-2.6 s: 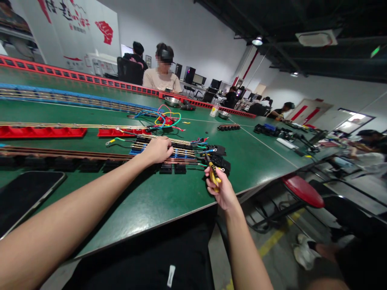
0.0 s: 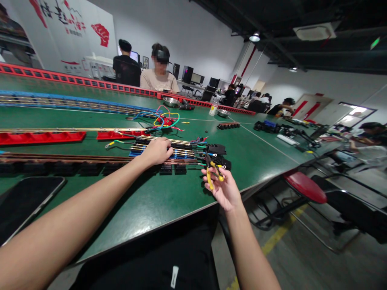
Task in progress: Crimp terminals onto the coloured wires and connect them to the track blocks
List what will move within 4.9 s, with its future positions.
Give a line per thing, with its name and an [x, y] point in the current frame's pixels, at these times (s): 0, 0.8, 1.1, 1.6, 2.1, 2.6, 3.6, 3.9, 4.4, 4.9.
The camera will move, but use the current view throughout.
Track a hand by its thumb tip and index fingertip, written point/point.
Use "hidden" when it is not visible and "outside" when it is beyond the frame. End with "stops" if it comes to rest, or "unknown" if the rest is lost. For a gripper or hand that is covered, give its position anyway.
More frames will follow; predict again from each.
yellow-handled pliers: [211, 170] [213, 171] [211, 165] [206, 154] [206, 152] [200, 160] [201, 157] stops
black connector block with coloured wires: [217, 149] [217, 149] [217, 149] [217, 149] [217, 149] [218, 139] [212, 129] [213, 130] [215, 132] [216, 132]
right hand: [218, 168]/[212, 170] [219, 167]/[211, 172] [219, 162]/[209, 166] [217, 146]/[204, 150] [213, 143]/[205, 150] [197, 149]/[199, 157] [193, 160]/[200, 157] [194, 158]/[200, 158] [195, 156]/[199, 151] [191, 158]/[198, 149]

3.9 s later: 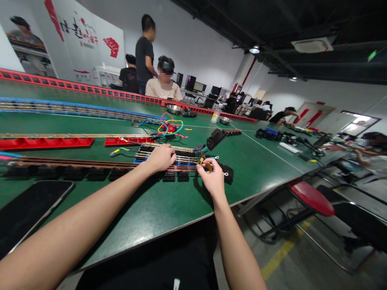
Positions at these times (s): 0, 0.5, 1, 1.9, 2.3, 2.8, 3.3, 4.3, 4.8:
yellow-handled pliers: [204, 164] [206, 164] [204, 163] [206, 165] [207, 164] [206, 162] [208, 166] [213, 161] [212, 155]
black connector block with coloured wires: [215, 139] [218, 140] [218, 140] [220, 147] [220, 147] [220, 147] [220, 150] [219, 155] [219, 155]
right hand: [197, 165]/[202, 165] [198, 162]/[202, 158] [194, 165]/[200, 156] [217, 158]/[209, 158] [216, 161]/[211, 154] [210, 162]/[207, 157] [217, 159]/[209, 157] [215, 155]/[211, 153] [216, 147]/[210, 148]

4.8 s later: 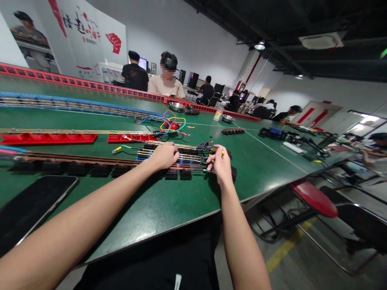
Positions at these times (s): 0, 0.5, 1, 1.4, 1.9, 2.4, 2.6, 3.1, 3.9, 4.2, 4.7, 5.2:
yellow-handled pliers: [215, 154] [212, 158] [202, 158] [204, 159] [209, 154] [209, 155] [215, 154] [234, 189] [222, 181] [220, 184] stops
right hand: [221, 145]/[213, 147] [211, 153]/[209, 148] [199, 165]/[196, 163] [194, 162]/[197, 157] [213, 144]/[212, 148] [210, 144]/[209, 147] [221, 143]/[216, 146] [242, 182]/[230, 178] [226, 189]/[219, 184] [220, 197]/[216, 183] [221, 201]/[221, 184] [222, 201]/[220, 189]

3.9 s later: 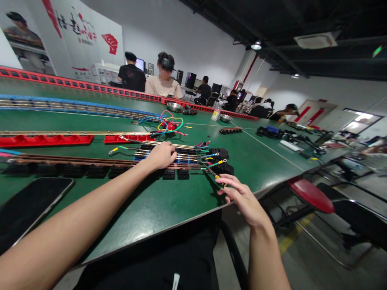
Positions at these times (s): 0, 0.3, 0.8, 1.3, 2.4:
yellow-handled pliers: [219, 180] [217, 183] [216, 183] [216, 183] [217, 190]
right hand: [223, 187]/[215, 182] [217, 195]/[213, 182] [218, 199]/[218, 182] [218, 199]/[217, 187] [222, 185]/[215, 190]

